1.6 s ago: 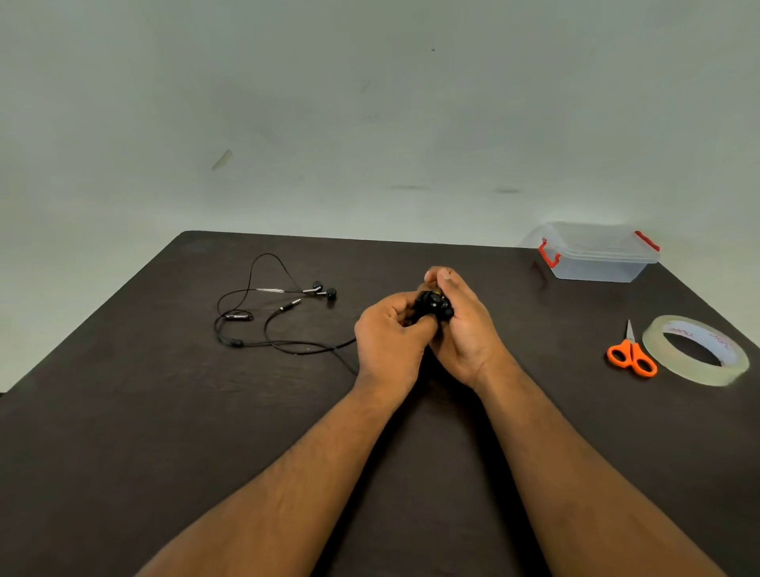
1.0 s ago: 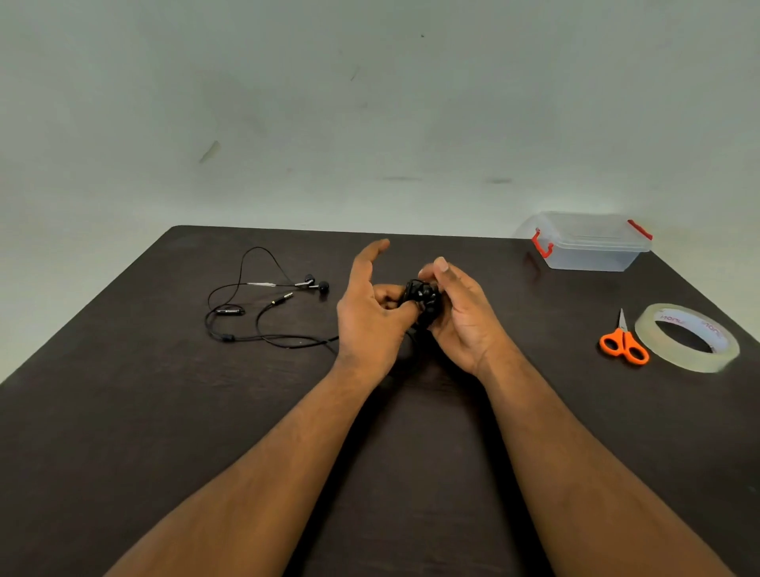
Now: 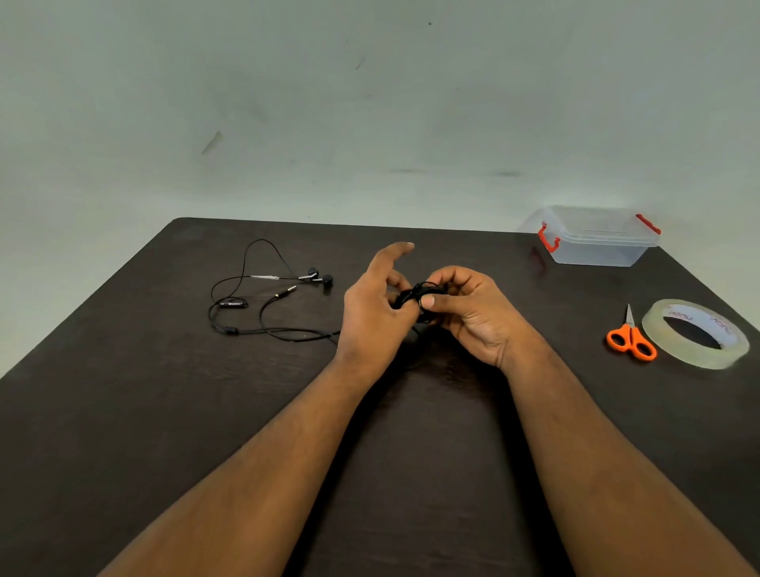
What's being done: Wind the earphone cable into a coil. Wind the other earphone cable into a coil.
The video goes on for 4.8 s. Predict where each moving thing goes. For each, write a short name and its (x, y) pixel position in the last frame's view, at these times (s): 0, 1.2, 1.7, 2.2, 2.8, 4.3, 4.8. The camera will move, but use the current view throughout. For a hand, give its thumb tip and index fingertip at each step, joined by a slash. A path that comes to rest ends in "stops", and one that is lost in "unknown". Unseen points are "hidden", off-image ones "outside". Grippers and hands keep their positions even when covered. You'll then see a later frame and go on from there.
black wired earphones: (420, 299) (418, 306) (416, 303) (445, 302) (458, 311) (455, 317) (455, 317)
black wired earphones: (267, 297) (267, 297) (267, 297) (267, 297) (267, 297) (244, 300) (270, 305)
left hand: (420, 296)/(411, 242) (406, 294)/(395, 276) (393, 291)/(397, 277) (409, 296)/(404, 264) (437, 327)/(430, 272) (230, 312)/(223, 297) (266, 285)/(279, 301)
right hand: (420, 304)/(426, 285) (417, 303)/(418, 287) (420, 307)/(419, 283) (459, 297)/(456, 287) (479, 291)/(473, 275) (269, 302)/(252, 285) (282, 274)/(289, 276)

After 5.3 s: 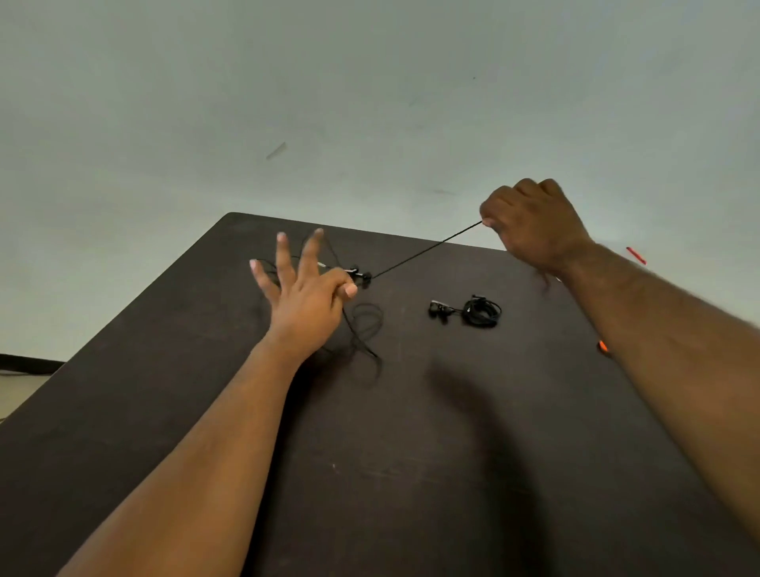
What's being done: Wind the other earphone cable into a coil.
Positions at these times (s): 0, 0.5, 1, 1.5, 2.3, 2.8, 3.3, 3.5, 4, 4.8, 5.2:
black wired earphones: (366, 278) (345, 270) (365, 278) (415, 314) (398, 316) (392, 306) (394, 340) (398, 343) (404, 324) (401, 318) (416, 297)
left hand: (348, 282)/(348, 298) (304, 287)/(301, 296) (326, 277)/(337, 277) (404, 318)/(407, 321) (381, 313)/(389, 312) (288, 287)/(302, 282) (328, 315)/(330, 286) (361, 315)/(387, 263) (395, 321)/(395, 332) (384, 319)/(399, 318) (344, 293)/(352, 295)
right hand: (496, 214)/(497, 217) (552, 200)/(550, 202) (567, 282)/(563, 283) (425, 316)/(421, 286) (491, 311)/(488, 310) (625, 323)/(620, 323) (571, 314)/(567, 316) (521, 305)/(519, 303) (525, 301)/(522, 297) (404, 323)/(401, 311) (524, 298)/(521, 295)

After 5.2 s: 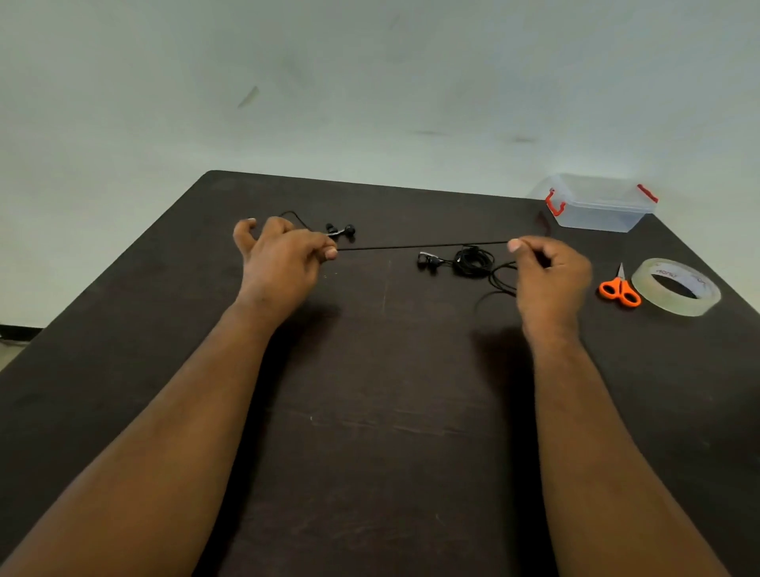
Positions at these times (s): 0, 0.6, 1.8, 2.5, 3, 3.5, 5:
black wired earphones: (398, 247) (400, 278) (401, 247) (385, 265) (387, 262) (385, 258) (411, 275)
left hand: (322, 246)/(330, 248) (375, 265)/(378, 271) (313, 237)/(317, 242) (353, 255)/(357, 254) (326, 246)/(315, 261) (301, 246)/(301, 252) (407, 283)/(406, 256)
right hand: (513, 243)/(511, 240) (423, 253)/(433, 267) (523, 248)/(522, 249) (401, 272)/(398, 267) (443, 271)/(444, 271) (476, 274)/(471, 263) (411, 278)/(404, 278)

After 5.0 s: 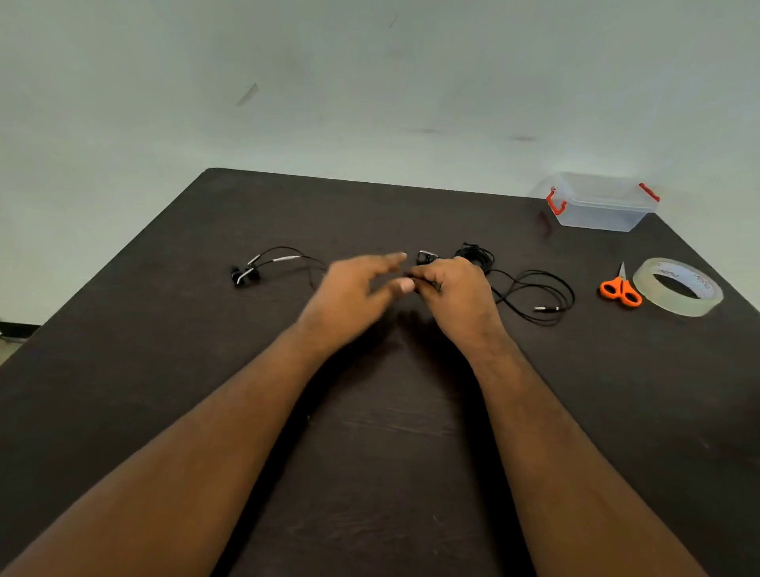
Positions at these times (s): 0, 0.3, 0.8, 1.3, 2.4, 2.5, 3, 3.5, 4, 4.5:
black wired earphones: (410, 274) (393, 270) (378, 254) (403, 272) (401, 275) (398, 274) (332, 243) (298, 263) (327, 245) (281, 262)
left hand: (406, 281)/(405, 254) (372, 268)/(374, 268) (290, 236)/(293, 232) (409, 282)/(414, 263) (404, 284)/(413, 270) (400, 280)/(406, 275) (262, 221)/(267, 232) (401, 281)/(407, 271) (305, 233)/(309, 241) (402, 287)/(407, 272)
right hand: (410, 277)/(403, 276) (411, 275)/(409, 265) (470, 271)/(465, 267) (406, 271)/(403, 274) (404, 275)/(398, 273) (399, 276)/(393, 274) (469, 269)/(463, 269) (400, 279)/(398, 278) (448, 277)/(444, 276) (411, 278)/(407, 281)

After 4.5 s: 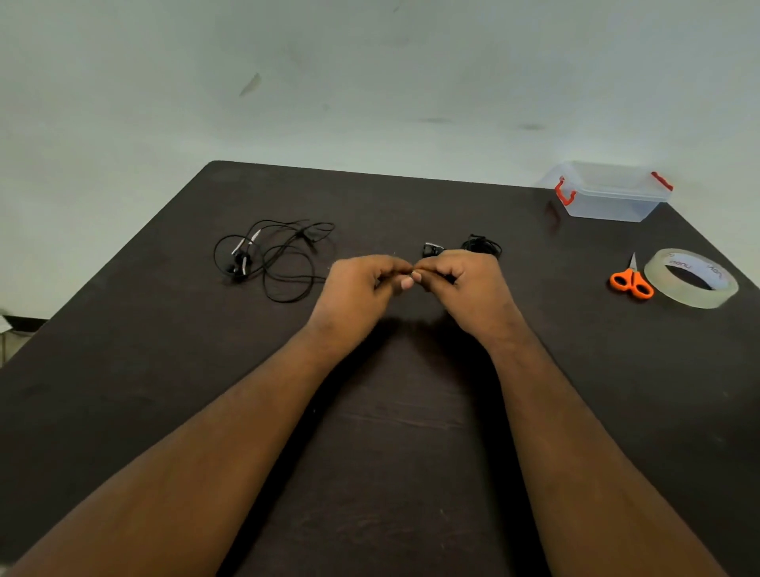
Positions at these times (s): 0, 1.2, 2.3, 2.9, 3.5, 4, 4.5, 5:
black wired earphones: (285, 256) (277, 256) (286, 256) (284, 252) (293, 252) (412, 272) (402, 276) (390, 316)
left hand: (408, 280)/(413, 265) (389, 264)/(399, 261) (389, 267)/(401, 263) (390, 265)/(388, 269) (362, 259)/(381, 260) (383, 282)/(398, 279) (387, 267)/(385, 270) (394, 270)/(402, 279)
right hand: (416, 271)/(412, 274) (441, 230)/(422, 218) (406, 275)/(380, 271) (400, 271)/(390, 263) (388, 281)/(370, 286) (419, 253)/(406, 242) (403, 286)/(399, 292) (383, 295)/(354, 291)

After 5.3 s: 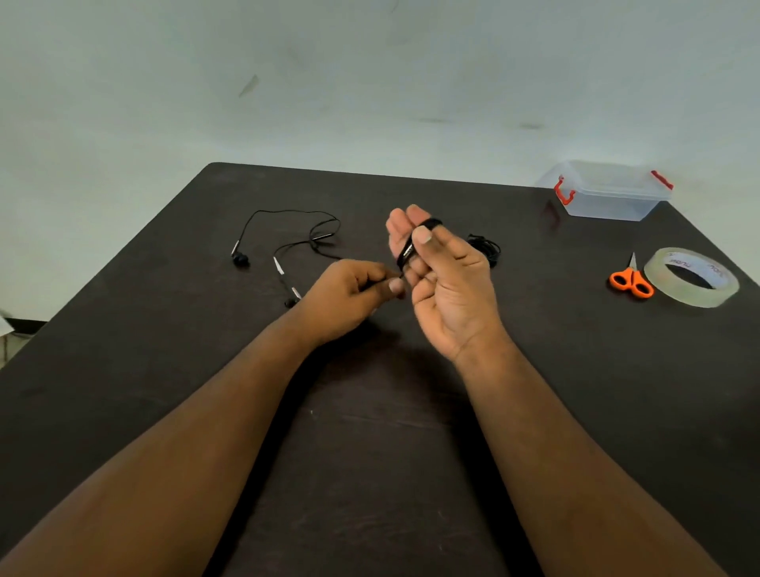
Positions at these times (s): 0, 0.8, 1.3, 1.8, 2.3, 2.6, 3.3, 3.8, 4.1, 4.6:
black wired earphones: (408, 249) (385, 295) (462, 234) (394, 280) (413, 289) (445, 240) (398, 299) (431, 254) (435, 244) (398, 272)
left hand: (399, 282)/(399, 298) (365, 243)/(376, 241) (410, 287)/(419, 276) (376, 267)/(384, 263) (393, 274)/(415, 262) (408, 278)/(420, 280) (379, 259)/(382, 256) (400, 276)/(412, 291) (407, 289)/(414, 282) (383, 275)/(386, 273)
right hand: (414, 234)/(405, 214) (378, 289)/(361, 287) (476, 218)/(465, 197) (392, 287)/(379, 289) (415, 267)/(385, 270) (459, 222)/(439, 209) (388, 288)/(376, 293) (447, 231)/(417, 216) (436, 235)/(426, 217) (392, 283)/(403, 304)

